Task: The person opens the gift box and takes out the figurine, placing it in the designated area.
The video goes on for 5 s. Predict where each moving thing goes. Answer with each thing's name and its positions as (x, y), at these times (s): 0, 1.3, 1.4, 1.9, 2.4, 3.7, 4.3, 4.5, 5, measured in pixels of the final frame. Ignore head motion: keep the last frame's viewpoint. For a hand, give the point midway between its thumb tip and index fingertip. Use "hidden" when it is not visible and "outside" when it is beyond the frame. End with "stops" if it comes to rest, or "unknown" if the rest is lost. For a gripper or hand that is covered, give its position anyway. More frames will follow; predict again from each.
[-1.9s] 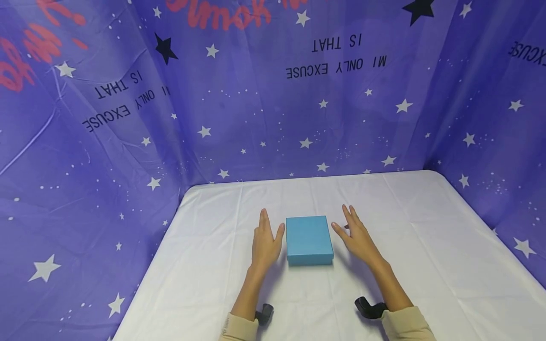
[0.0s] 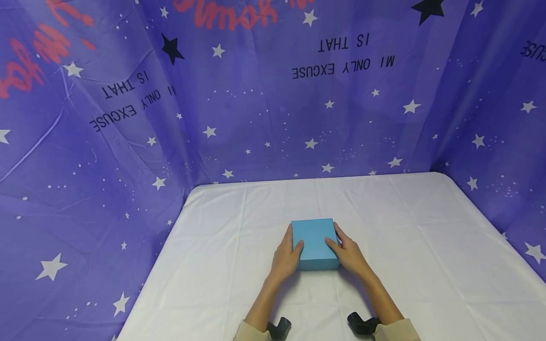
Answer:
blue gift box lid: (315, 241) (302, 225) (297, 224) (286, 220) (283, 214) (284, 213) (278, 219) (276, 222) (264, 230)
left hand: (294, 233) (279, 218) (274, 217) (265, 213) (263, 212) (263, 216) (264, 226) (259, 226) (245, 234)
right hand: (330, 231) (316, 213) (312, 213) (300, 209) (298, 208) (301, 210) (296, 216) (291, 219) (276, 231)

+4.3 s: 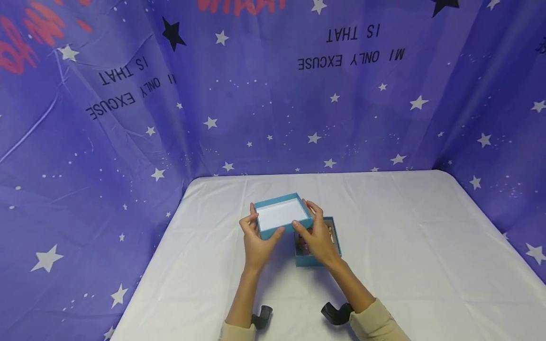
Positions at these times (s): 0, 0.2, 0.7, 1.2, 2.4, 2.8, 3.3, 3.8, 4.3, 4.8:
blue gift box lid: (282, 215) (279, 218) (266, 226) (257, 239) (262, 248) stops
left hand: (267, 222) (261, 222) (247, 230) (242, 240) (247, 248) (240, 228) (278, 228) (300, 245) (303, 246) unknown
right hand: (299, 213) (294, 216) (278, 228) (269, 242) (273, 251) (276, 241) (329, 232) (334, 246) stops

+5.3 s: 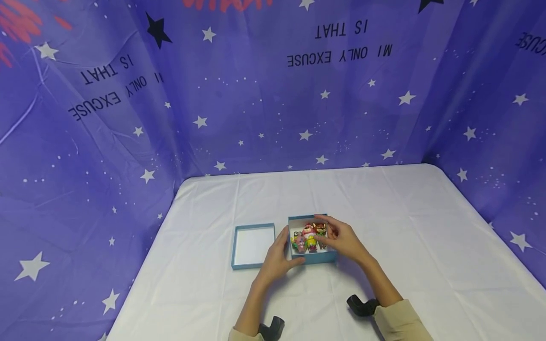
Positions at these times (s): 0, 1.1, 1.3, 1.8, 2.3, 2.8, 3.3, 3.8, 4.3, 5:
small pink and green figurine: (299, 242) (299, 242) (299, 242) (300, 240) (302, 240) (302, 234) (325, 216) (349, 216) (349, 224) (349, 228)
right hand: (314, 228) (299, 240) (299, 241) (298, 241) (299, 241) (301, 234) (324, 217) (348, 215) (348, 224) (348, 228)

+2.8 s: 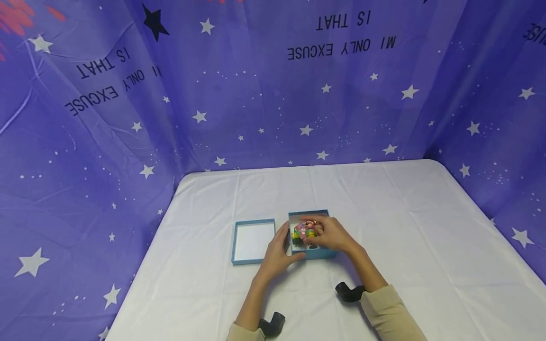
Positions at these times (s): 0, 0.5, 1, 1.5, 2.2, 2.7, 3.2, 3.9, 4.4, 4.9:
small pink and green figurine: (302, 230) (326, 213) (350, 212) (350, 221) (349, 224) stops
right hand: (301, 230) (324, 214) (348, 211) (349, 220) (348, 225) (348, 225) (345, 216) (306, 223) (295, 229) (296, 234)

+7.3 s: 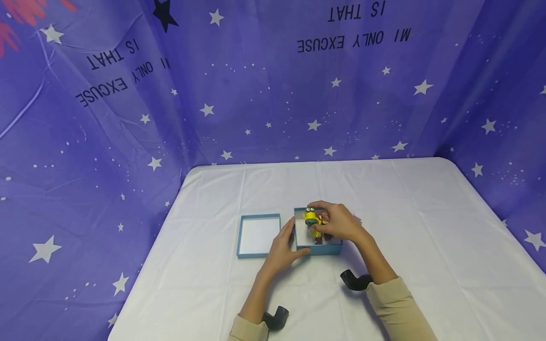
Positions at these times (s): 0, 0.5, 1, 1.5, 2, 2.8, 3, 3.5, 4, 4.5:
yellow minion figurine: (311, 217) (341, 205) (368, 212) (375, 218) stops
right hand: (310, 218) (340, 207) (368, 214) (376, 220) (377, 221) (375, 215) (367, 212) (339, 216) (314, 222) (312, 224)

